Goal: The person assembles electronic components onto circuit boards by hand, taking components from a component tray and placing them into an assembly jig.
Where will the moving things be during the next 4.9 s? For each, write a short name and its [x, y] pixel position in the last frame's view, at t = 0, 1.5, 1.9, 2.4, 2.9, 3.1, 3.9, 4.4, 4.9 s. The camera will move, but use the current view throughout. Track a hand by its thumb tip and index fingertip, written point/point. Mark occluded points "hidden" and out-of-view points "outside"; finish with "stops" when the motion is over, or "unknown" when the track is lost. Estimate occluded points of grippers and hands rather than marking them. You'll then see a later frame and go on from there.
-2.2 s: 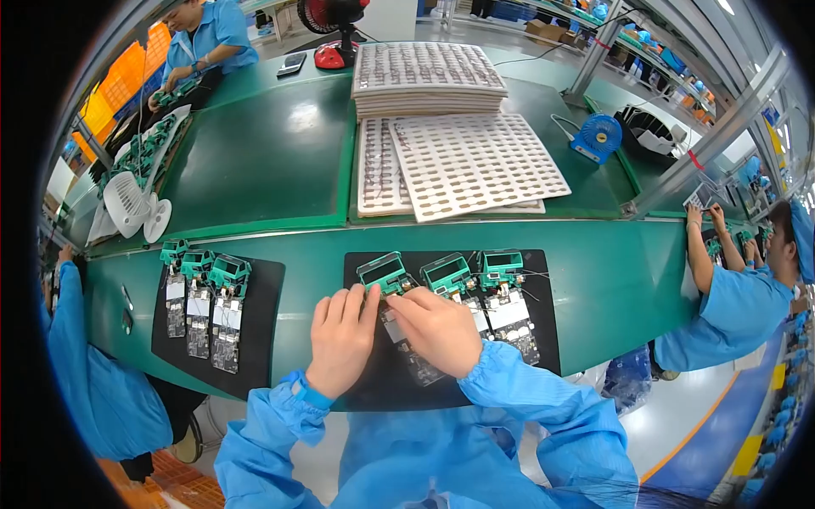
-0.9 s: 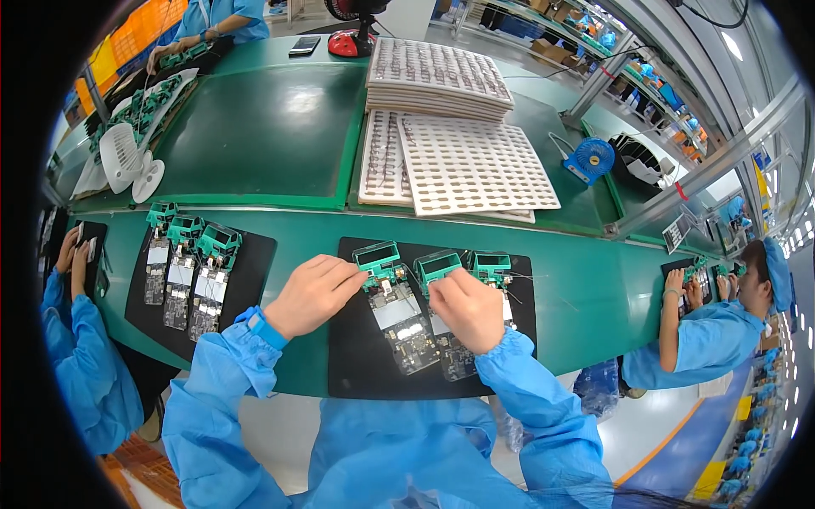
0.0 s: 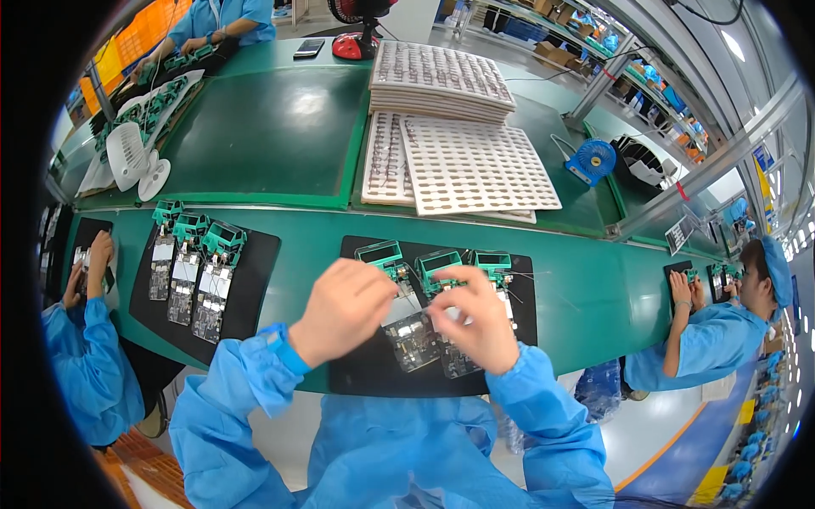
black mat with three circuit boards: [199, 282] [355, 317] [490, 315] [469, 316] [464, 313] stops
small black wired components: hidden hidden hidden [427, 132] [447, 228] [465, 280] [585, 328] [539, 332] [501, 278]
left hand: [387, 297]/[391, 291] [259, 319]/[253, 290] [409, 337]/[393, 298] [375, 352]/[364, 305] [407, 237]/[406, 199] [442, 272]/[450, 259] [540, 416]/[565, 404] [527, 333]/[532, 317] [491, 272]/[492, 265]
right hand: [437, 312]/[437, 306] [561, 221]/[563, 213] [414, 146]/[424, 148] [431, 131]/[429, 127] [464, 234]/[454, 231] [482, 286]/[476, 286] [592, 346]/[590, 340] [541, 340]/[535, 336] [510, 295]/[509, 289]

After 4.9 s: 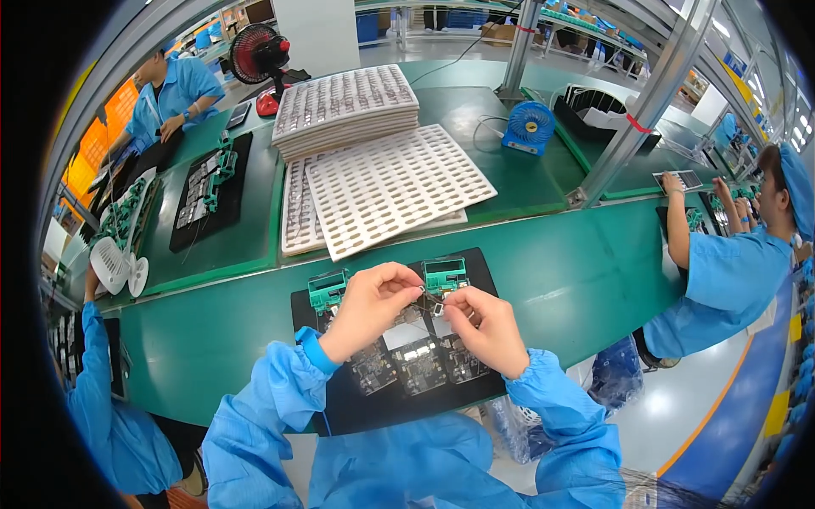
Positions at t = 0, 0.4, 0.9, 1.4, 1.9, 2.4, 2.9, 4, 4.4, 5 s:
small black wired components: [432, 295] [440, 289] [442, 302] [440, 296] [440, 293] [445, 293] [411, 316] [389, 311] [361, 328] [330, 305]
left hand: [417, 292]/[418, 284] [430, 284]/[432, 278] [422, 313]/[432, 299] [422, 298]/[427, 289] [427, 289]/[430, 282] [413, 308]/[434, 280] [396, 327]/[405, 317] [359, 323]/[381, 294] [353, 337]/[358, 325] [323, 303]/[322, 296]
right hand: [448, 311]/[446, 304] [452, 306]/[453, 302] [457, 313]/[455, 307] [455, 312]/[455, 306] [453, 311]/[452, 305] [460, 306]/[458, 292] [421, 326]/[418, 314] [397, 314]/[397, 308] [368, 333]/[368, 328] [344, 316]/[337, 307]

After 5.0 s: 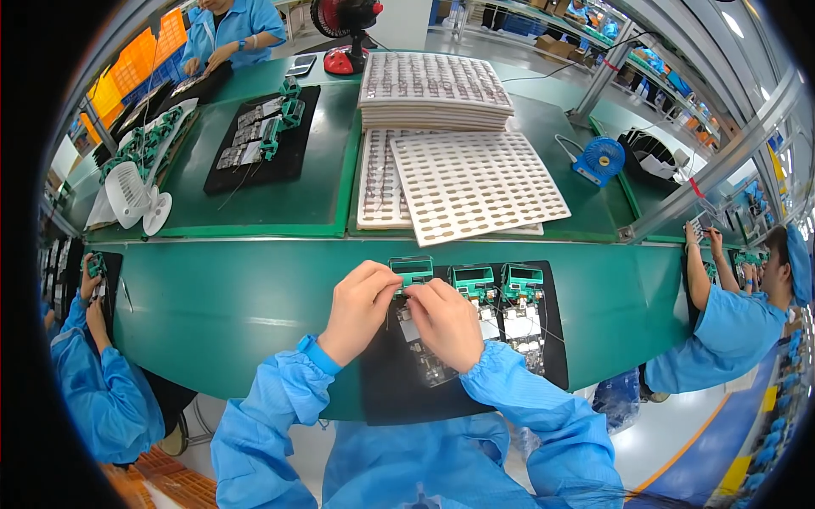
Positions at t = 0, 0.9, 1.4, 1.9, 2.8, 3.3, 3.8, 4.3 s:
black mat with three circuit boards: [469, 342] [469, 342] [469, 342] [469, 342] [469, 342] [469, 342] [469, 342] [512, 332]
left hand: [395, 286]/[397, 279] [377, 299]/[403, 282] [373, 293]/[398, 279] [377, 294]/[397, 279] [394, 275]/[393, 272] [390, 298]/[389, 295] [414, 356]/[422, 339] [405, 327]/[404, 309]
right hand: [414, 303]/[410, 292] [476, 313]/[462, 292] [518, 288]/[518, 277] [509, 293]/[510, 295] [458, 291]/[469, 301] [501, 273]/[504, 277] [528, 376]/[527, 375] [587, 410]/[587, 412]

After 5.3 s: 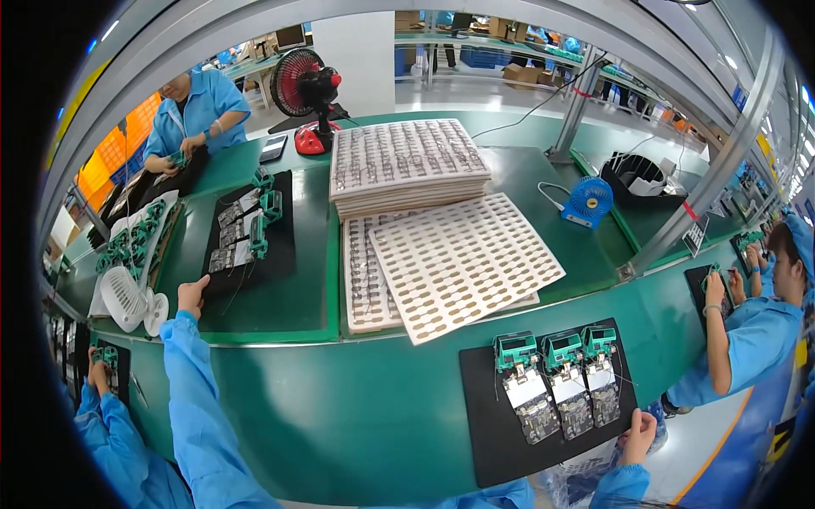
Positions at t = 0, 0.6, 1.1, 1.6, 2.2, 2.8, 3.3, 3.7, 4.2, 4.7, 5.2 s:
black mat with three circuit boards: [555, 397] [629, 344] [663, 376] [663, 376] [663, 376] hidden hidden hidden hidden hidden hidden
black mat with three circuit boards: [248, 234] [274, 377] [423, 428] [456, 428] [451, 425] [460, 424] stops
small black wired component: hidden hidden hidden hidden [404, 214] [522, 361] [497, 366] [485, 374] [488, 376] hidden hidden
left hand: [206, 276]/[202, 288] [275, 454]/[277, 443] [517, 467]/[527, 471] [440, 438]/[437, 411] [441, 400]/[429, 359] [448, 389]/[465, 363] [476, 366]/[486, 349] [479, 374]/[479, 364] [484, 378]/[486, 372] [469, 390]/[475, 380] [482, 378]/[483, 375]
right hand: [640, 410]/[636, 416] [685, 369]/[675, 372] [670, 365]/[667, 364] [448, 277]/[447, 273] [402, 215]/[406, 217] [537, 361]/[533, 361] [512, 371]/[508, 371] [495, 380]/[497, 377] [498, 383]/[500, 377] [557, 281]/[563, 277] [561, 262]/[550, 260]

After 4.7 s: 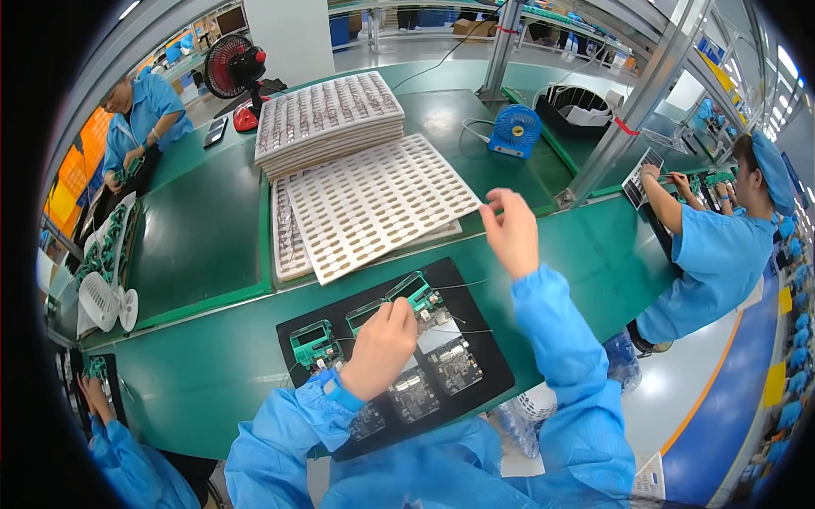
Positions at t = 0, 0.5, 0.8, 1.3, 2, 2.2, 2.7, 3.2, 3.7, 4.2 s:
white slotted component tray: [379, 201] [386, 193] [509, 122] [634, 395] outside outside hidden hidden hidden hidden
left hand: [401, 329]/[405, 317] [410, 315]/[410, 310] [402, 326]/[406, 318] [383, 291]/[385, 285] [354, 269]/[358, 261] [379, 287]/[382, 279] [398, 311]/[399, 303] [400, 309]/[404, 302] [401, 312]/[403, 304] [401, 321]/[407, 309]
right hand: [483, 209]/[490, 205] [490, 192]/[480, 191] [536, 249]/[511, 239] [611, 428]/[608, 419] outside/[567, 507] [580, 485]/[576, 482] [566, 376]/[565, 367] [418, 315]/[418, 308] stops

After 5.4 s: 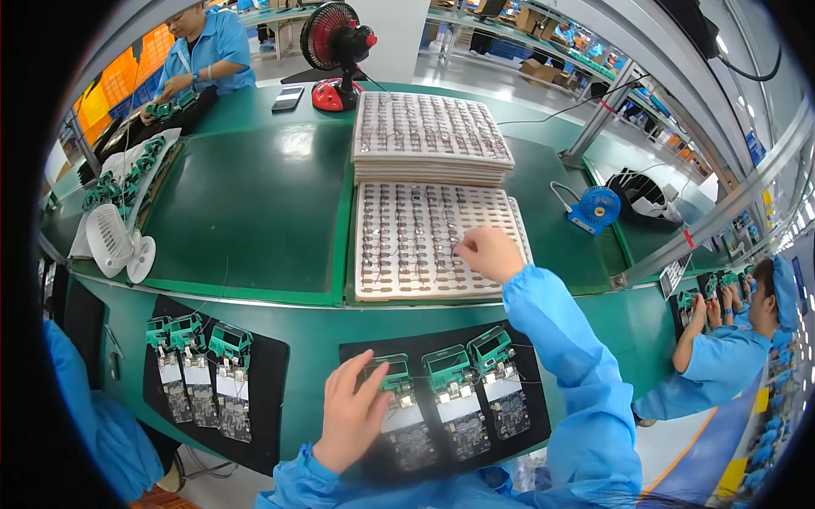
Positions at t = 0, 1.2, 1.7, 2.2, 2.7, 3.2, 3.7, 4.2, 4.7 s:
small black wired components: [456, 247] [464, 236] [497, 291] [458, 407] [443, 381] [460, 390] [402, 416] [382, 387] hidden
left hand: [386, 399]/[388, 368] [392, 389]/[391, 365] [426, 390]/[425, 358] [440, 411]/[446, 400] [430, 385]/[436, 375] [418, 401]/[435, 372] [391, 424]/[399, 407] [370, 386]/[374, 380] [360, 394]/[375, 380]
right hand: [458, 250]/[465, 254] [468, 238]/[470, 238] [497, 311]/[499, 308] [472, 416]/[474, 411] [455, 397]/[456, 391] [468, 396]/[466, 394] [419, 420]/[410, 412] [392, 401]/[392, 397] [447, 387]/[446, 382]

